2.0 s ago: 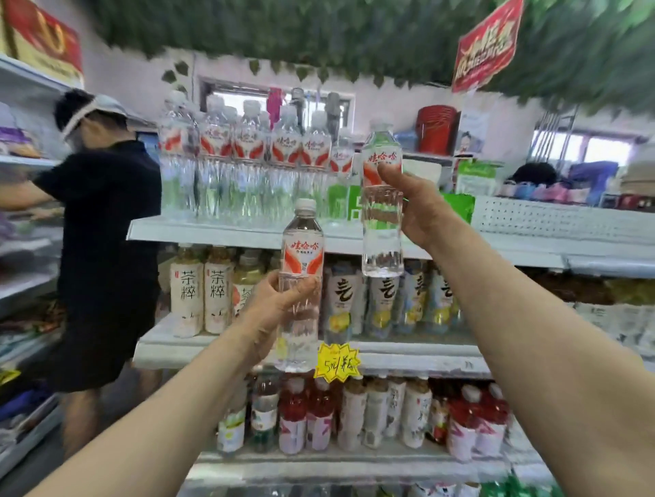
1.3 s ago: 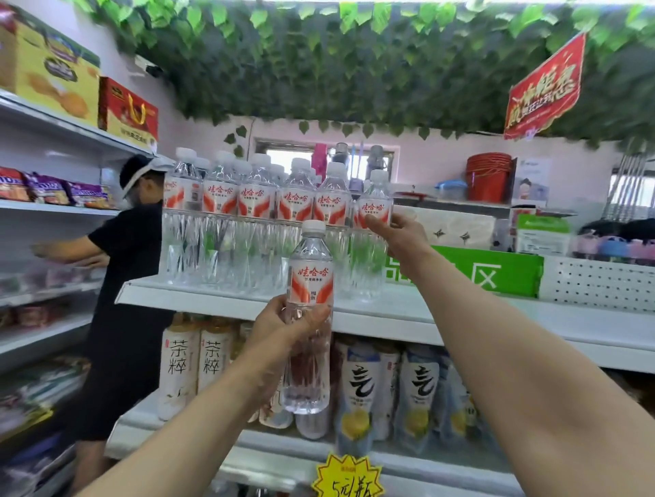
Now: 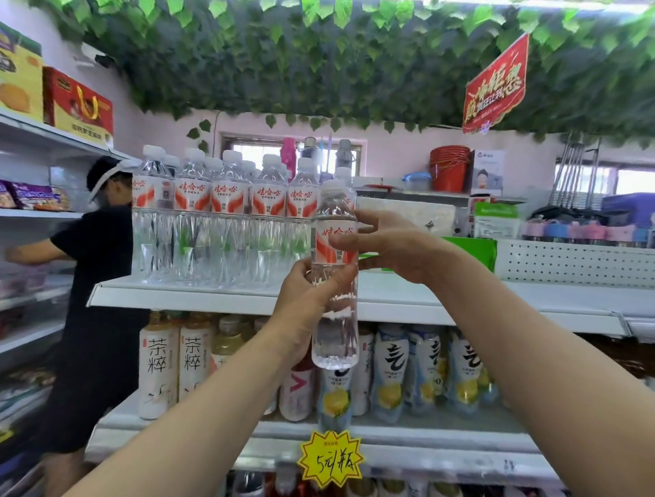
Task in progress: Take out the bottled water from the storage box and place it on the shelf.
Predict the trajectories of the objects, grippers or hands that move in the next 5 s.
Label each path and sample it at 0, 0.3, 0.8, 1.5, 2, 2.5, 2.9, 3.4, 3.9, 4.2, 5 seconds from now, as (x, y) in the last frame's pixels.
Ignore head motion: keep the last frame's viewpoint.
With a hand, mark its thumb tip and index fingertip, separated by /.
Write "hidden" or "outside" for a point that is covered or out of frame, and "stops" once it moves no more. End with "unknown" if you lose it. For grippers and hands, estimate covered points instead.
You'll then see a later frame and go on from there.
red-label water bottle: (335, 277) (350, 224) (346, 226) (339, 227) stops
left hand: (360, 266)/(338, 259) (344, 248)/(322, 237) (308, 270)/(260, 234) (312, 277)/(260, 237) (313, 278)/(259, 240) (313, 278)/(259, 241) (312, 278)/(259, 242) (295, 276)/(252, 239) (216, 272)/(193, 251) (195, 401)/(181, 374) outside
right hand: (333, 242)/(331, 225) (346, 193)/(350, 195) (337, 206)/(345, 206) (330, 192)/(347, 190) (294, 158)/(313, 163) (291, 164)/(304, 166) (293, 165)/(308, 169) (310, 162)/(324, 152) (291, 268)/(316, 236) (283, 428)/(313, 385) outside

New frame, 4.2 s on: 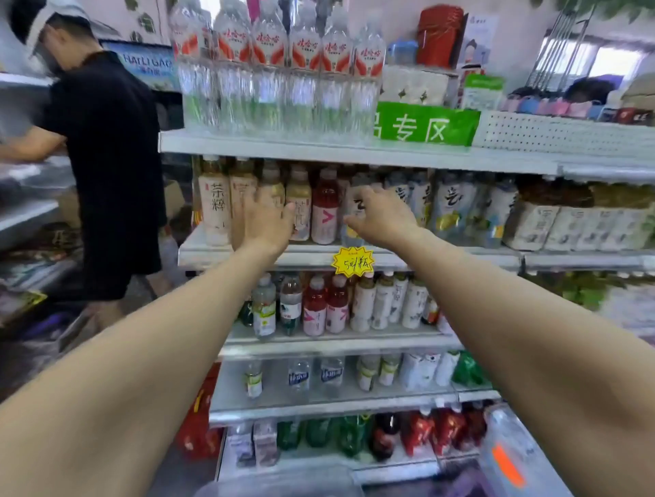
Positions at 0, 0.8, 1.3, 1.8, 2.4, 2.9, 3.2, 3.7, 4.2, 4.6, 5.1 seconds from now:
white-label water bottle: hidden outside outside outside outside (373, 316) (410, 213) (432, 86) (427, 82) (406, 99) (384, 101)
white-label water bottle: hidden outside outside outside outside (319, 345) (345, 238) (380, 147) (383, 128) (379, 130) (376, 133)
left hand: (288, 209)/(266, 198) outside outside outside outside (342, 350)/(332, 349) (365, 234)/(346, 235) (383, 124)/(383, 149) (403, 130)/(378, 130) (390, 136)/(363, 130) (385, 139)/(357, 131)
right hand: (344, 225)/(357, 205) outside outside outside outside (363, 333)/(360, 321) (398, 224)/(394, 215) (416, 103)/(415, 95) (413, 97)/(411, 91) (392, 110)/(397, 104) (370, 109)/(375, 104)

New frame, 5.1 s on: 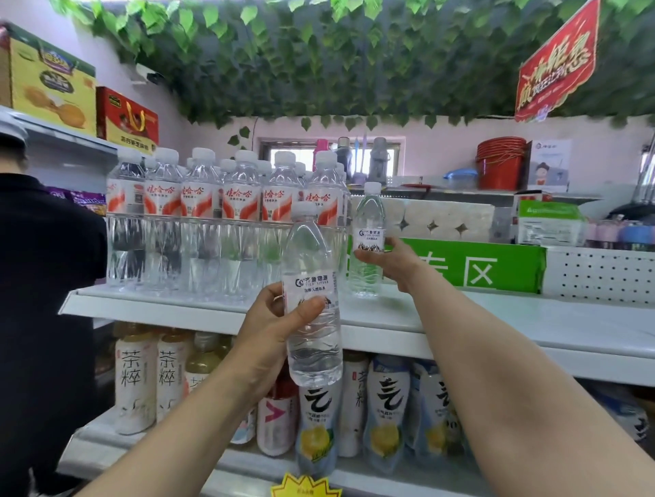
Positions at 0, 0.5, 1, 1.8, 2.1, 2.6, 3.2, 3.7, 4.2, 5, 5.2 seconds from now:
white-label water bottle: (311, 299) (318, 301) (346, 282) (370, 243) (365, 242) (362, 241) (339, 243) stops
left hand: (323, 311)/(304, 288) (328, 313)/(310, 291) (365, 289)/(339, 271) (331, 291)/(264, 250) (331, 292)/(264, 252) (297, 276)/(248, 242) (177, 330)/(157, 299) outside outside outside outside
right hand: (349, 251)/(369, 241) (369, 230)/(382, 244) (343, 269)/(334, 234) (356, 233)/(375, 219) (353, 234)/(368, 220) (352, 215)/(377, 201) (262, 358)/(298, 309) outside outside outside outside

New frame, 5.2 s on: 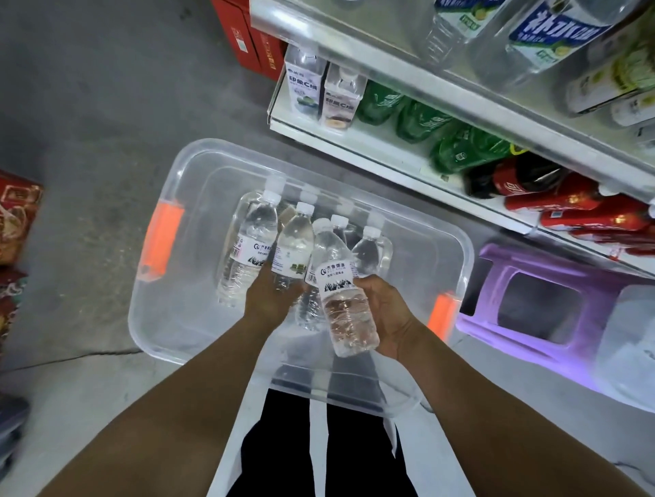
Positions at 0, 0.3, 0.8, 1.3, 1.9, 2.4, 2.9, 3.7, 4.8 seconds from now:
white-label water bottle: (341, 289) (353, 290) (380, 321) hidden hidden hidden hidden hidden hidden
white-label water bottle: (293, 254) (291, 263) (280, 284) hidden hidden hidden hidden hidden hidden
left hand: (305, 283)/(284, 251) (303, 284)/(285, 269) (287, 310)/(287, 308) unknown
right hand: (353, 284)/(332, 290) (354, 271)/(340, 289) (370, 316)/(358, 319) unknown

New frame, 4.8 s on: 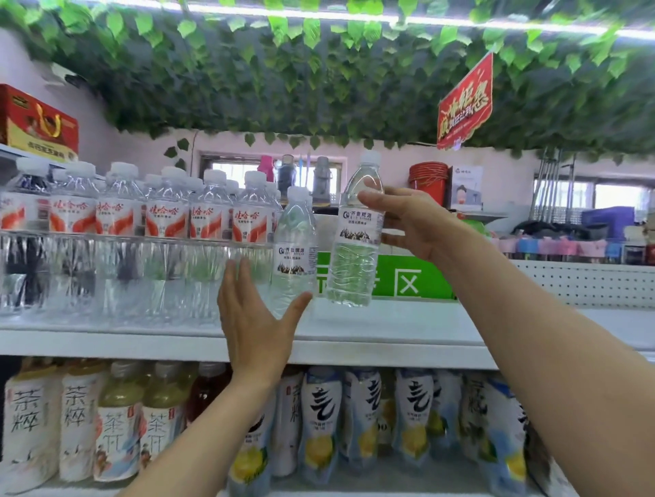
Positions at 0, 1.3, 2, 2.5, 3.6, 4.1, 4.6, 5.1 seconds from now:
white-label water bottle: (356, 231) (332, 256) (328, 263) stops
left hand: (309, 291)/(243, 254) (307, 307)/(242, 269) (163, 256)/(111, 209) outside/(25, 472) unknown
right hand: (358, 199)/(358, 196) (331, 239)/(344, 233) (253, 248)/(282, 199) outside/(198, 458) unknown

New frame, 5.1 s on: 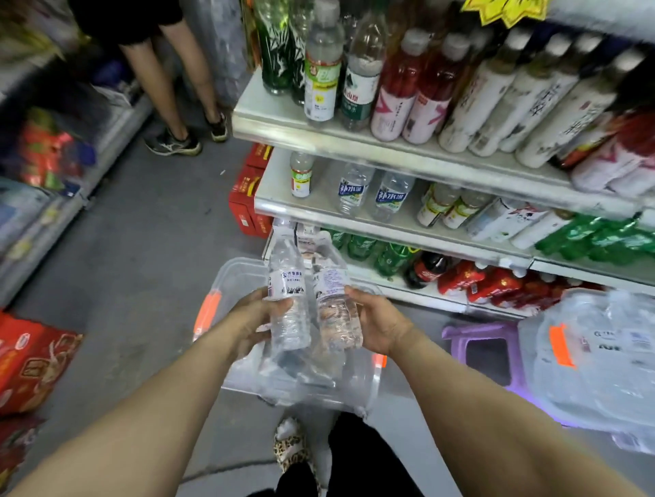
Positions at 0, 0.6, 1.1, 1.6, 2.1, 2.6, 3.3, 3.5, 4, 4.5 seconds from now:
white-label water bottle: (334, 294) (446, 100) hidden hidden hidden hidden hidden hidden hidden hidden
white-label water bottle: (288, 290) (344, 76) outside hidden hidden hidden hidden hidden hidden hidden
left hand: (293, 300)/(290, 285) (377, 78)/(385, 85) outside unknown
right hand: (343, 288)/(329, 295) (439, 70)/(404, 104) unknown

